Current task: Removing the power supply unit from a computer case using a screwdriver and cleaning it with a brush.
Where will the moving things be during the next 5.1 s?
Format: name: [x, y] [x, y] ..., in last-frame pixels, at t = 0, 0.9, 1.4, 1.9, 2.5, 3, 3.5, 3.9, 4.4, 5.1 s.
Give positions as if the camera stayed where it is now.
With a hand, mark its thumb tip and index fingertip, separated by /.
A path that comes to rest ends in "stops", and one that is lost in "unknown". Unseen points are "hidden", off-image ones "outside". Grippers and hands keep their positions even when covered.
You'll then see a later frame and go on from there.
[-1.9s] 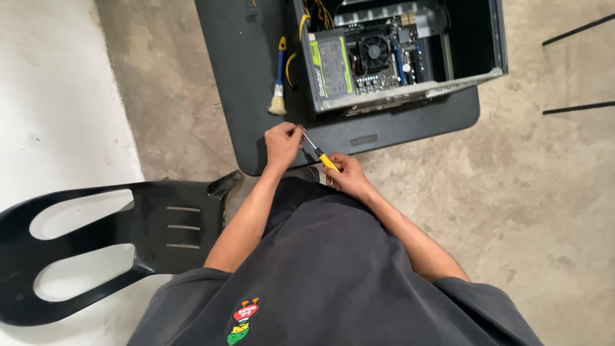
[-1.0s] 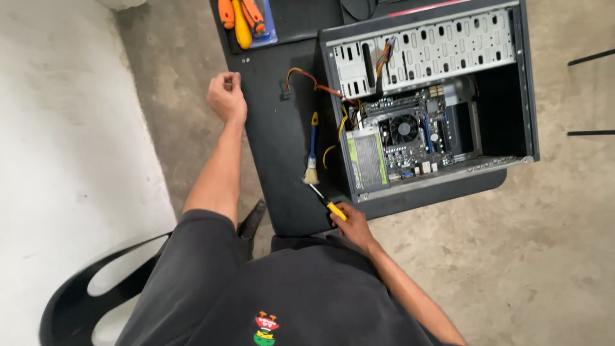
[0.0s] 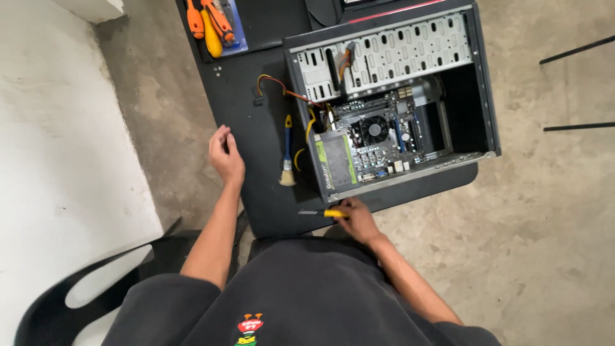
yellow-handled screwdriver with black collar: [325, 213] [387, 186] stops
black power supply unit with green label: [335, 161] [335, 161] [335, 161] [335, 161] [335, 161] [335, 161] [337, 156] [337, 157] [344, 153] [350, 145]
small silver screw: [218, 74] [218, 74] [218, 74] [218, 75] [230, 85] hidden hidden hidden hidden hidden
left hand: [227, 133]/[227, 129] [249, 131]/[243, 119] [240, 98]/[226, 77] [237, 95]/[223, 75] [291, 147]/[279, 133] [328, 178]/[312, 166] [332, 188]/[300, 203] [332, 187]/[311, 189] [331, 188]/[317, 186] [388, 166]/[327, 172]
right hand: [337, 217]/[336, 210] [402, 198]/[398, 196] [417, 210]/[413, 209] [412, 212]/[408, 211] [402, 188]/[407, 172] [359, 191]/[328, 161] [351, 191]/[332, 158] [354, 183]/[335, 154] [365, 182]/[344, 150] [388, 171]/[358, 124]

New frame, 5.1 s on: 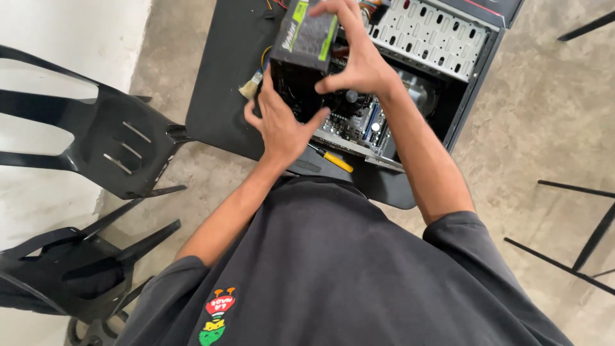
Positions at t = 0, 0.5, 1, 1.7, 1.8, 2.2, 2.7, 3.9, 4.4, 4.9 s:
blue and yellow paintbrush: [255, 83] [255, 83] [255, 83] [255, 83] [255, 83] [244, 64] outside [3, 132] outside outside
black power supply unit with green label: [303, 53] [295, 41] [178, 50] [2, 60] [9, 62] [33, 54] [55, 56] [44, 71] [56, 58] [5, 34]
left hand: [329, 109]/[268, 70] [318, 73]/[261, 28] [153, 89]/[140, 71] [12, 107]/[12, 98] [18, 103]/outside [4, 80]/outside [15, 75]/[9, 39] outside [2, 82]/[16, 55] outside/[20, 59]
right hand: [313, 85]/[313, 18] [317, 37]/[321, 0] [373, 86]/[377, 70] [210, 88]/[210, 62] [239, 66]/[251, 43] [248, 72]/[251, 53] outside [26, 152]/[48, 145] outside/[22, 107] outside

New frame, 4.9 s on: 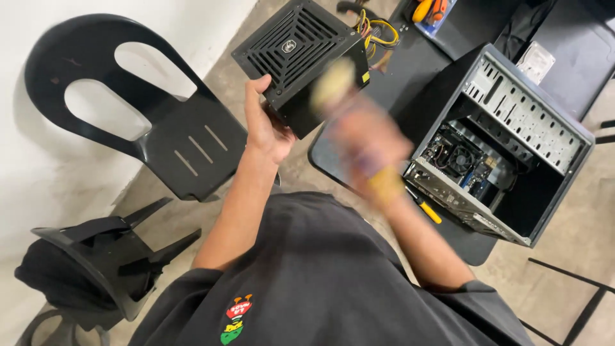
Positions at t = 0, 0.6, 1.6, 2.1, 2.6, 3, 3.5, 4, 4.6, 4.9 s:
blue and yellow paintbrush: [359, 135] [377, 143] [455, 111] [462, 82] [412, 100] [436, 97] [410, 136] [408, 85] [362, 55] [364, 50]
black power supply unit with green label: [300, 63] [301, 66] [291, 77] [278, 88] [280, 101] [281, 107] [274, 122] [285, 152] stops
left hand: [270, 74]/[297, 83] [264, 80]/[291, 89] [249, 99]/[276, 93] [239, 109]/[250, 119] [231, 114]/[254, 103] [227, 102]/[258, 82] [236, 114]/[269, 89] [237, 137]/[271, 108] [237, 144]/[276, 106] [243, 139]/[277, 102]
right hand: [397, 118]/[372, 103] [362, 145]/[354, 139] [442, 102]/[427, 108] [424, 77]/[420, 82] [389, 105]/[384, 103] [417, 120]/[394, 116] [387, 132]/[379, 134] [381, 77]/[374, 83] [354, 36]/[347, 46] [357, 35]/[352, 42]

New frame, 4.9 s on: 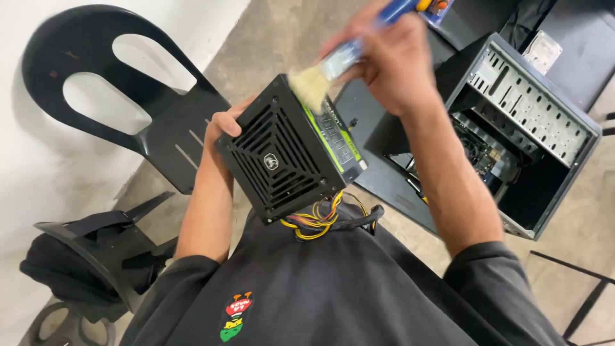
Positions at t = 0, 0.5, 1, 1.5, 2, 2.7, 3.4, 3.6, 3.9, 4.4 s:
blue and yellow paintbrush: [365, 40] [395, 136] [335, 148] [398, 65] [446, 76] [354, 163] [395, 127] [356, 185] [372, 175] [354, 197]
black power supply unit with green label: [288, 149] [276, 69] [284, 45] [330, 71] [313, 70] [323, 53] [310, 71] [319, 71] [329, 97] [338, 137]
left hand: [243, 133]/[277, 95] [248, 97]/[269, 97] [260, 68]/[239, 68] [274, 104]/[255, 90] [279, 74]/[303, 78] [284, 59]/[311, 66] [273, 74]/[304, 76] [274, 69]/[307, 72] [278, 91]/[312, 90] [295, 114]/[298, 85]
right hand: [358, 24]/[353, 32] [372, 126]/[369, 119] [324, 131]/[314, 144] [368, 72]/[383, 52] [436, 63]/[403, 69] [316, 193]/[306, 185] [380, 135]/[376, 120] [347, 170]/[341, 176] [378, 97]/[367, 110] [345, 128]/[353, 113]

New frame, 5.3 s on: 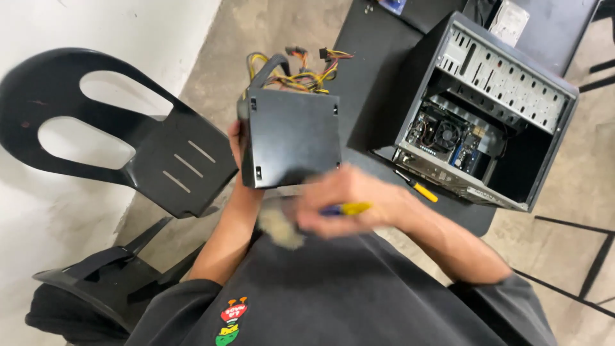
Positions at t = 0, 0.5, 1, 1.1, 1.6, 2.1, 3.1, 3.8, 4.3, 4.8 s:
blue and yellow paintbrush: [319, 213] [363, 128] [388, 127] [377, 150] [404, 144] [374, 113] [376, 83] [408, 14] [423, 14] [502, 46]
black power supply unit with green label: [290, 136] [288, 138] [288, 136] [288, 137] [290, 168] [302, 196] [340, 66] [383, 25] [383, 32] [383, 32]
left hand: [240, 118]/[272, 97] [232, 117]/[259, 85] [237, 121]/[267, 86] [234, 120]/[264, 85] [251, 155]/[293, 91] [265, 182]/[299, 169] [322, 61]/[304, 61] [361, 44]/[353, 32] [357, 62]/[347, 42] [364, 123]/[364, 115]
right hand: [305, 215]/[298, 217] [342, 156]/[333, 159] [372, 142]/[362, 142] [367, 167]/[361, 167] [395, 140]/[381, 157] [373, 92]/[371, 108] [344, 107]/[371, 44] [397, 46]/outside [408, 27]/[420, 3] [482, 43]/[483, 44]

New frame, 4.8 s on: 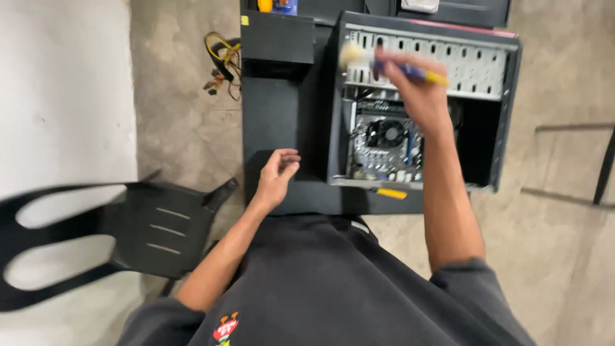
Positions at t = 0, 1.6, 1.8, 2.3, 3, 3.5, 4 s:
blue and yellow paintbrush: [394, 66] [456, 68] [484, 58] [531, 90] [536, 170] [342, 123] [355, 142]
left hand: [297, 164]/[295, 153] [334, 156]/[321, 139] [334, 156]/[322, 138] [334, 155]/[322, 139] [335, 156]/[324, 140] [333, 172]/[318, 153] [354, 202]/[349, 194]
right hand: [371, 70]/[374, 67] [447, 85]/[443, 88] [470, 68]/[472, 71] [525, 94]/[517, 93] [528, 179]/[512, 176] [351, 134]/[344, 135] [352, 144]/[346, 147]

